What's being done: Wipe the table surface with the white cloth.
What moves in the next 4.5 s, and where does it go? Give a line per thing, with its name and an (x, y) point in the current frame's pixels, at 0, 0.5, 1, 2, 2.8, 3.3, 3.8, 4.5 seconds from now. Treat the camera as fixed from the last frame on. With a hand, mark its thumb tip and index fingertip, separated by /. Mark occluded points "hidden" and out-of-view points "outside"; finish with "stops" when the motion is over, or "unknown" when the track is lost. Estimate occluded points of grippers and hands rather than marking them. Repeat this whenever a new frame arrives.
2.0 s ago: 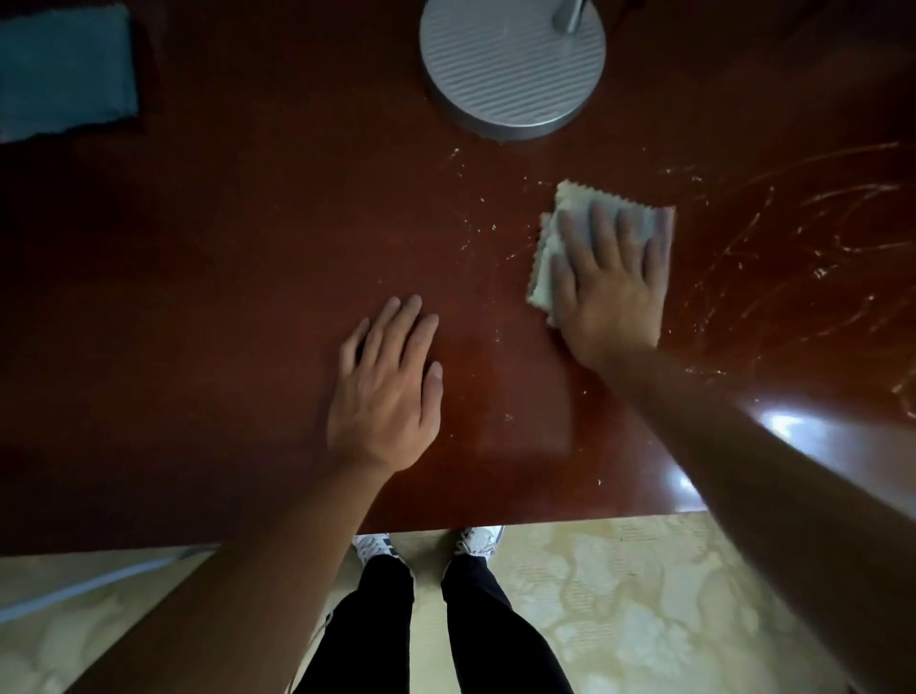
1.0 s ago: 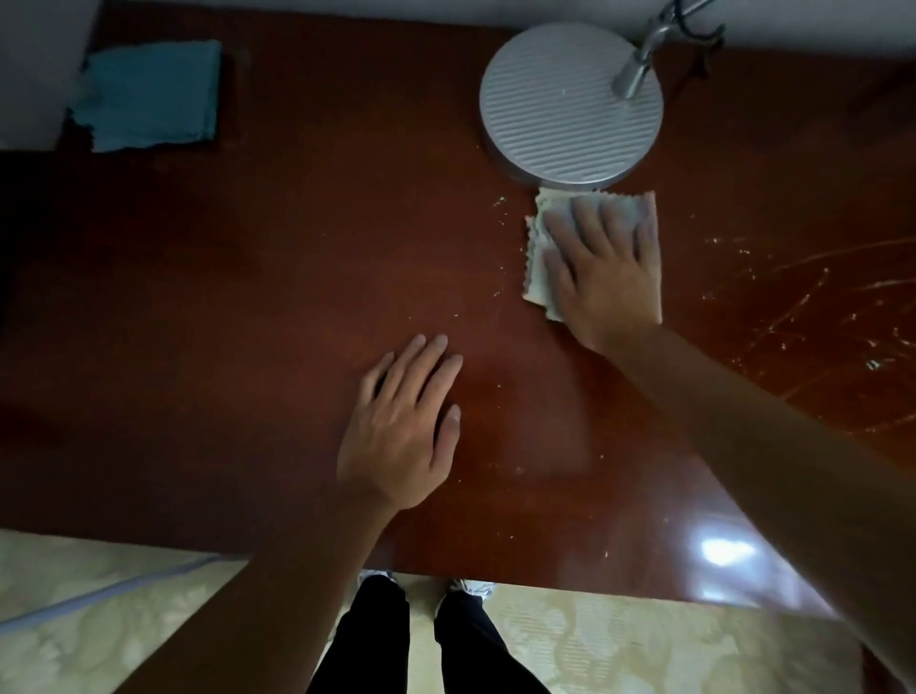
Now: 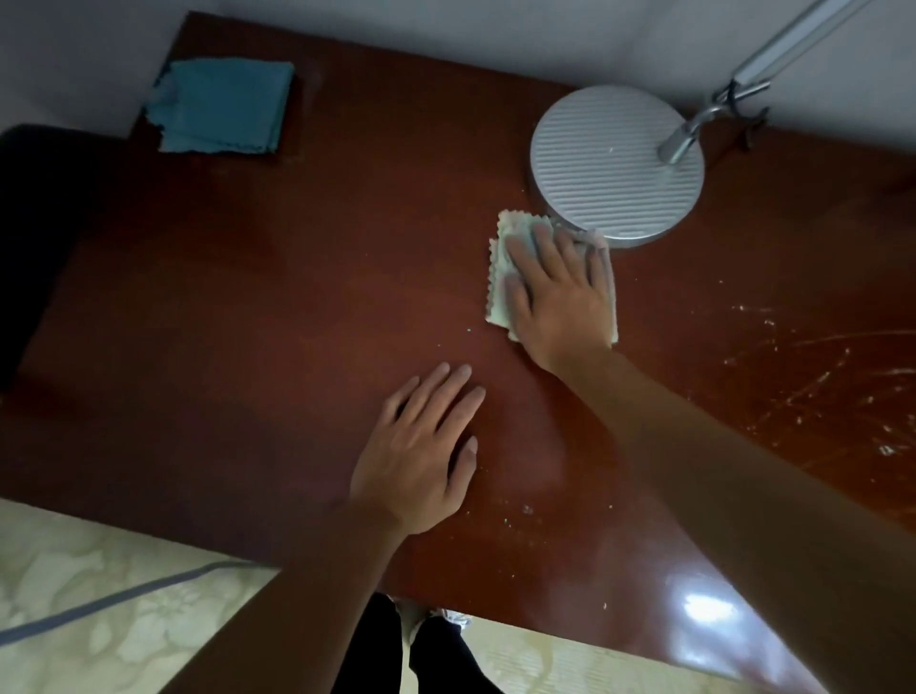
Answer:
white cloth with zigzag edges: (551, 279) (518, 258) (492, 211) (389, 368) (465, 163) (444, 171) (473, 137) (358, 292)
left hand: (468, 436)/(473, 386) (469, 436)/(474, 387) (471, 440)/(476, 391) (275, 349)/(277, 316) (374, 238)/(364, 208) (378, 238)/(364, 210) (376, 236)/(366, 207) (274, 313)/(278, 281)
right hand: (515, 280)/(517, 243) (484, 259)/(480, 221) (458, 216)/(455, 182) (375, 381)/(340, 361) (439, 153)/(441, 116) (417, 167)/(423, 135) (443, 130)/(463, 95) (342, 313)/(318, 275)

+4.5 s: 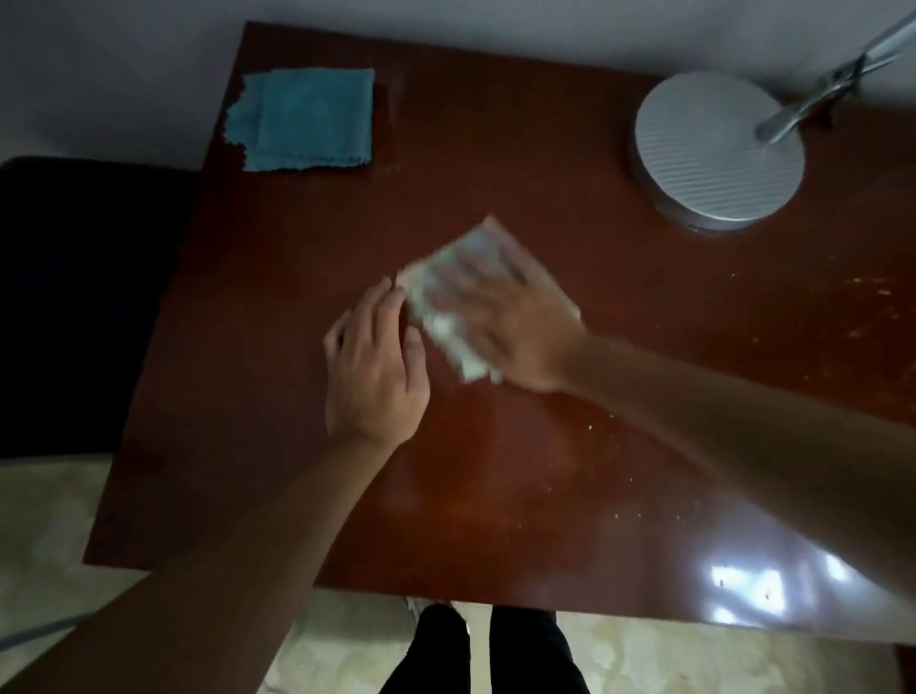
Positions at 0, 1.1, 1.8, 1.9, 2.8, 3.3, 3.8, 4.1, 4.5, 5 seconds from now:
white cloth with zigzag edges: (484, 301) (582, 402) (602, 466) (609, 347) (659, 529) (678, 499) (615, 346) (590, 541) (589, 481) (583, 518)
left hand: (409, 331)/(400, 296) (502, 414)/(500, 375) (505, 414)/(496, 370) (503, 413)/(498, 369) (572, 456)/(575, 407) (575, 453)/(574, 410) (555, 445)/(552, 400) (486, 446)/(478, 399) stops
right hand: (471, 323)/(437, 287) (546, 413)/(524, 366) (580, 494)/(536, 456) (586, 364)/(557, 324) (613, 545)/(593, 487) (640, 497)/(633, 440) (582, 344)/(571, 298) (560, 559)/(527, 510) (554, 490)/(536, 439) (548, 522)/(527, 471)

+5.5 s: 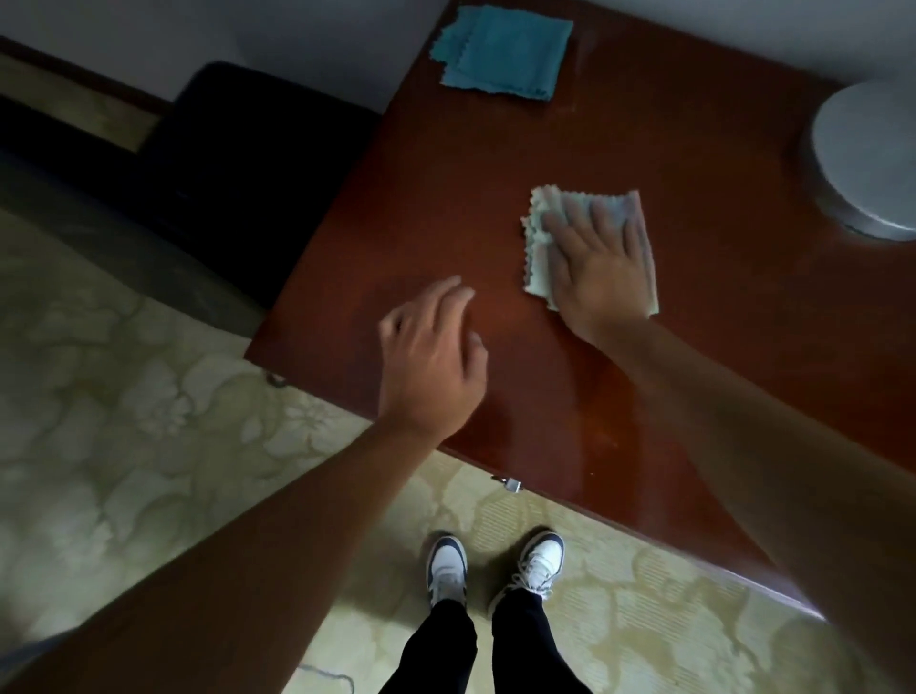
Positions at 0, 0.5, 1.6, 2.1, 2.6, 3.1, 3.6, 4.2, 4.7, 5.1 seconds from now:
white cloth with zigzag edges: (590, 252) (540, 389) outside outside outside outside outside outside outside outside
left hand: (470, 336)/(465, 294) (504, 350)/(515, 319) (909, 490)/(877, 436) (874, 469)/(844, 422) (873, 469)/(842, 423) (872, 469)/(842, 422) (872, 470)/(839, 424) (874, 471)/(861, 421) (852, 380)/(810, 337) (851, 378)/(809, 335)
right hand: (554, 247)/(549, 208) (499, 406)/(494, 355) outside outside outside/(893, 480) (910, 553)/(884, 495) outside outside outside/(897, 312) (906, 291)/(895, 256)

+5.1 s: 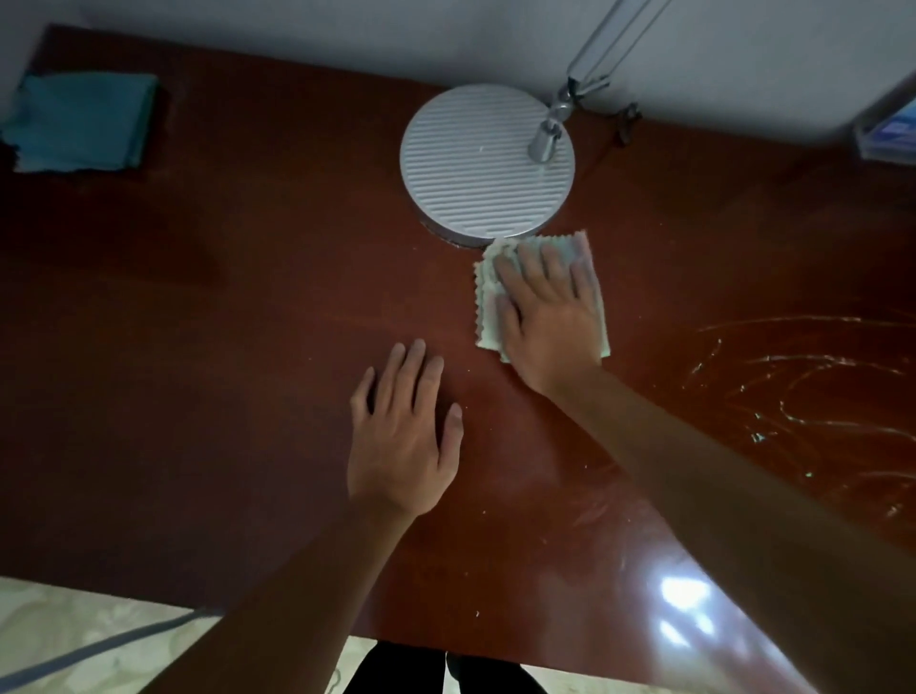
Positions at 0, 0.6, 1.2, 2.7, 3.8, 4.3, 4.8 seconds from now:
white cloth with zigzag edges: (540, 296) (478, 333) (602, 335) (506, 503) (490, 607) (502, 606) (649, 295)
left hand: (448, 402)/(426, 360) (446, 403)/(428, 369) (446, 402)/(426, 361) (409, 503)/(399, 457) (410, 502)/(398, 456) (413, 496)/(409, 451) (615, 380)/(587, 339)
right hand: (503, 298)/(502, 261) (450, 348)/(433, 315) (568, 336)/(562, 300) (471, 521)/(447, 476) (442, 632)/(423, 587) (465, 625)/(439, 574) (619, 301)/(600, 266)

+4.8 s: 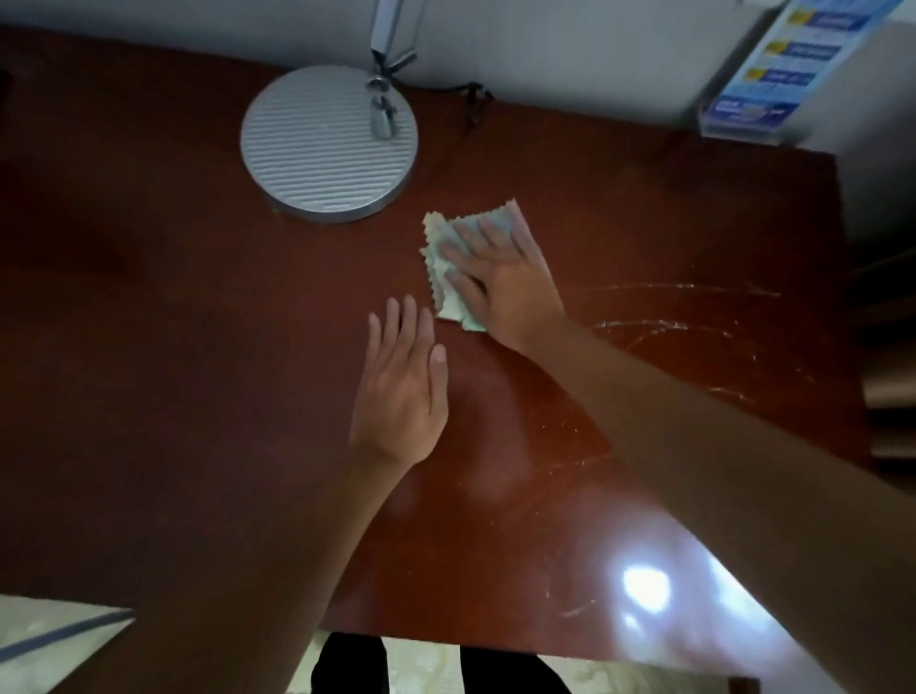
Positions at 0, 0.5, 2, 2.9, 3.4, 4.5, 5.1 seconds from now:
white cloth with zigzag edges: (488, 266) (522, 204) (577, 168) (545, 303) (543, 348) (551, 414) (601, 353)
left hand: (432, 345)/(418, 308) (451, 322)/(437, 288) (444, 323)/(432, 290) stops
right hand: (455, 271)/(443, 240) (490, 209)/(478, 185) (549, 166)/(539, 139) (520, 318)/(499, 288) (519, 378)/(485, 349) (528, 443)/(495, 409) (566, 372)/(536, 331)

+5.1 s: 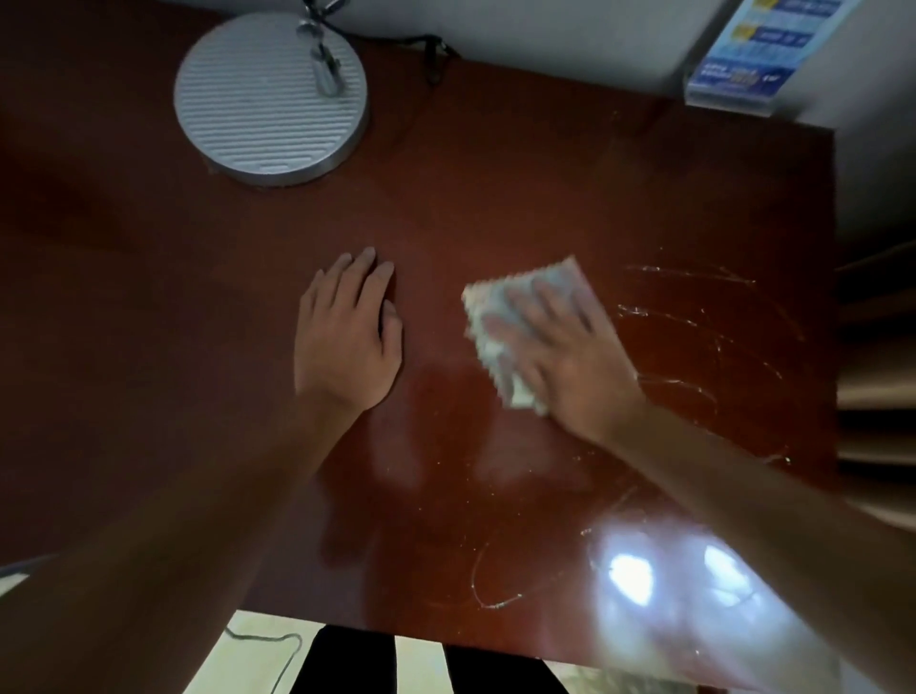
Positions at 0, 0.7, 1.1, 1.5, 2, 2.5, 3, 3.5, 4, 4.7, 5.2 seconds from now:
white cloth with zigzag edges: (547, 336) (581, 320) (546, 280) (495, 340) (442, 501) (427, 520) (593, 555) (719, 585) (749, 582) (594, 584) (405, 363)
left hand: (381, 300)/(376, 262) (380, 305)/(374, 268) (382, 307)/(373, 274) (355, 379)/(353, 328) (354, 380)/(347, 331) (363, 379)/(367, 335) (513, 475)/(534, 429) (507, 475)/(526, 422) (509, 477)/(525, 421) (514, 470)/(526, 423) (277, 380)/(274, 339)
right hand: (508, 355)/(480, 311) (543, 328)/(533, 284) (506, 289)/(498, 241) (453, 354)/(448, 298) (407, 522)/(387, 464) (386, 509)/(404, 459) (559, 533)/(585, 492) (685, 556)/(720, 520) (718, 556)/(746, 519) (560, 559)/(589, 509) (362, 371)/(368, 321)

